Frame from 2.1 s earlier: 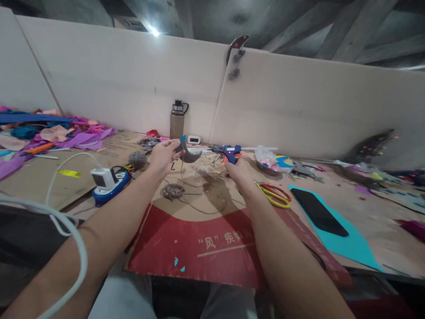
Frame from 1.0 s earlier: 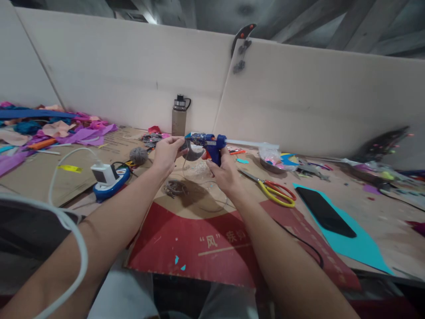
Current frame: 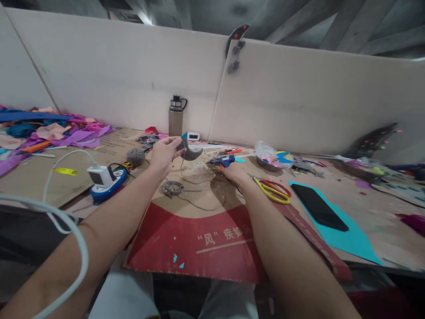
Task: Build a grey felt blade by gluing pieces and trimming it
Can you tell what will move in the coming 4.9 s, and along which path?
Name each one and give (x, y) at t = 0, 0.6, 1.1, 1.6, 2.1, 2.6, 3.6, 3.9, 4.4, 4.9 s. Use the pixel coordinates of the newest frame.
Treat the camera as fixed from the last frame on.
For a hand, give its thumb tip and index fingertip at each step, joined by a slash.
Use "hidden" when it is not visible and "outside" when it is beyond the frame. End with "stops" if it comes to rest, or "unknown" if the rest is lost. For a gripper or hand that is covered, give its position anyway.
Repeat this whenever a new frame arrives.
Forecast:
grey curved blade with teal tip: (189, 152) (194, 151) (199, 157) (201, 161) (203, 163) (201, 164) (200, 159) (190, 150) (173, 137) (189, 142)
left hand: (182, 138)/(181, 140) (194, 145)/(194, 145) (198, 147)/(196, 148) (201, 148)/(200, 150) (202, 150)/(201, 150) (204, 150)/(200, 151) (205, 152)/(203, 153) (188, 141)/(187, 143) (163, 128)/(161, 129) (189, 137)/(188, 139)

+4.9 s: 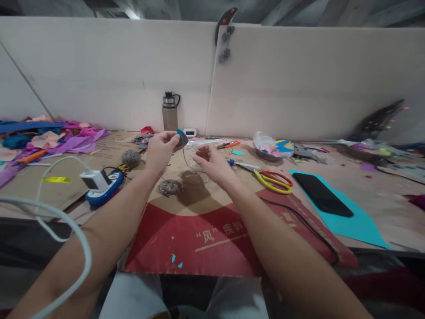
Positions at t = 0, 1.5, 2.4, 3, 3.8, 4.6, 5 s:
grey curved blade with teal tip: (181, 139) (178, 137) (177, 139) (177, 139) (178, 139) (185, 144) (189, 147)
blue hot glue gun: (230, 163) hidden (201, 139) (201, 141) hidden (226, 161) (226, 161)
left hand: (181, 135)/(180, 136) (177, 133)/(175, 134) (176, 136)/(175, 137) (177, 136)/(176, 137) (176, 136)/(175, 137) (183, 143)/(184, 141) (190, 143)/(189, 144)

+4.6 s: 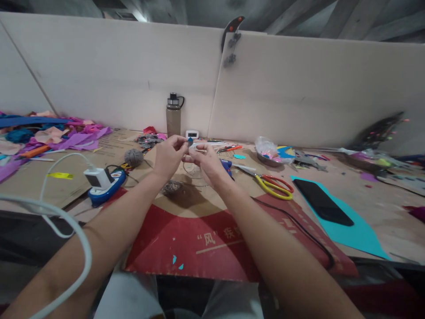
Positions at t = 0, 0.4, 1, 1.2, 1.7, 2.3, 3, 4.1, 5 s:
grey curved blade with teal tip: (189, 145) (193, 148) (197, 151) (197, 152) (199, 159) (198, 160) (197, 158) (191, 151) (177, 143)
left hand: (187, 144)/(189, 142) (195, 145)/(193, 146) (199, 148)/(197, 148) (199, 149)/(197, 149) (201, 152)/(197, 152) (201, 152)/(195, 149) (201, 149)/(196, 148) (192, 140)/(191, 143) (171, 129)/(173, 133)
right hand: (190, 150)/(199, 146) (200, 147)/(200, 146) (203, 145)/(201, 146) (203, 147)/(202, 148) (204, 153)/(210, 153) (202, 156)/(200, 150) (201, 149)/(198, 148) (198, 153)/(203, 150) unknown

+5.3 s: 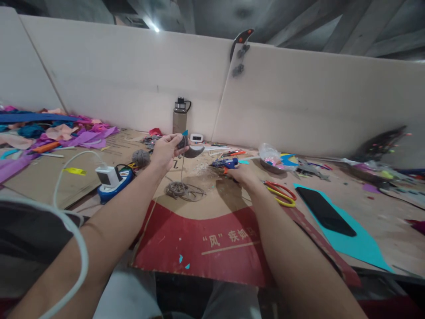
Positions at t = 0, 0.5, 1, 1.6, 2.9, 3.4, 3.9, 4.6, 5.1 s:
grey curved blade with teal tip: (188, 148) (187, 148) (188, 150) (188, 149) (187, 146) (194, 146) (196, 151) stops
blue hot glue gun: (226, 163) (222, 144) (216, 145) (216, 146) (225, 165) (237, 172) stops
left hand: (181, 135)/(183, 137) (184, 137)/(184, 138) (187, 138)/(186, 139) (187, 138)/(186, 139) (187, 137)/(186, 138) (193, 142)/(193, 138) (196, 142)/(196, 141) (198, 143)/(196, 144) (201, 144)/(200, 142)
right hand: (226, 171)/(228, 170) (218, 162)/(218, 146) (216, 161)/(214, 144) (216, 162)/(212, 147) (227, 171)/(228, 172) (193, 150)/(200, 146) (204, 150)/(196, 144) (206, 149)/(202, 147) (206, 148)/(203, 149)

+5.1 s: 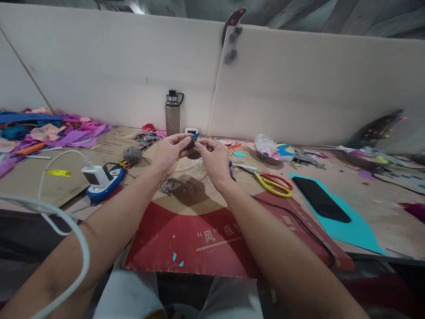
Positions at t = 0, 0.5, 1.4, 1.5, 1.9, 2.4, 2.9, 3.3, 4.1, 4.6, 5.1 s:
grey curved blade with teal tip: (191, 144) (191, 145) (193, 157) (193, 157) (193, 159) (200, 159) (189, 149) (179, 139) (172, 134) (192, 143) (194, 150)
left hand: (192, 138)/(192, 136) (190, 138)/(188, 139) (194, 144)/(193, 145) (194, 145)/(192, 144) (197, 144)/(194, 144) (201, 150)/(204, 147) (187, 138)/(188, 140) (167, 128)/(168, 129) (162, 124)/(163, 126) (191, 137)/(192, 139) (198, 144)/(197, 146)
right hand: (198, 142)/(195, 143) (199, 141)/(198, 141) (198, 147)/(198, 148) (199, 147)/(199, 149) (196, 146)/(199, 149) (199, 144)/(203, 150) (190, 154)/(192, 154) (184, 162)/(182, 165) (208, 160)/(205, 164) (189, 152)/(198, 140) (199, 149)/(199, 151)

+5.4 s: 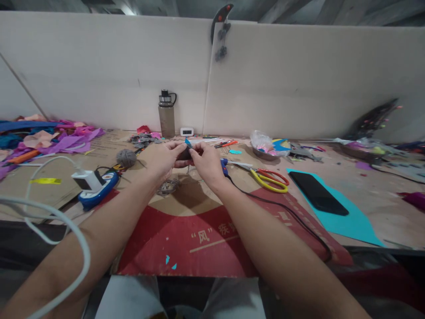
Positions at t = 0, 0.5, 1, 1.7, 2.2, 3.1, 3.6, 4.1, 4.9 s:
grey curved blade with teal tip: (186, 152) (184, 148) (173, 142) (171, 143) (172, 143) (171, 141) (170, 141) (175, 142) (188, 149)
blue hot glue gun: (224, 165) (224, 165) (213, 161) (213, 134) (200, 137) (199, 138) (203, 137) (212, 147) (226, 161)
left hand: (189, 144)/(189, 147) (187, 141)/(187, 143) (172, 135)/(172, 137) (171, 136)/(173, 139) (173, 136)/(174, 139) (172, 135)/(173, 138) (170, 134)/(172, 137) (176, 137)/(177, 139) (187, 146)/(189, 146)
right hand: (191, 149)/(191, 153) (194, 148)/(193, 152) (215, 164)/(220, 165) (209, 151)/(211, 139) (198, 152)/(197, 142) (198, 153)/(196, 138) (201, 151)/(201, 138) unknown

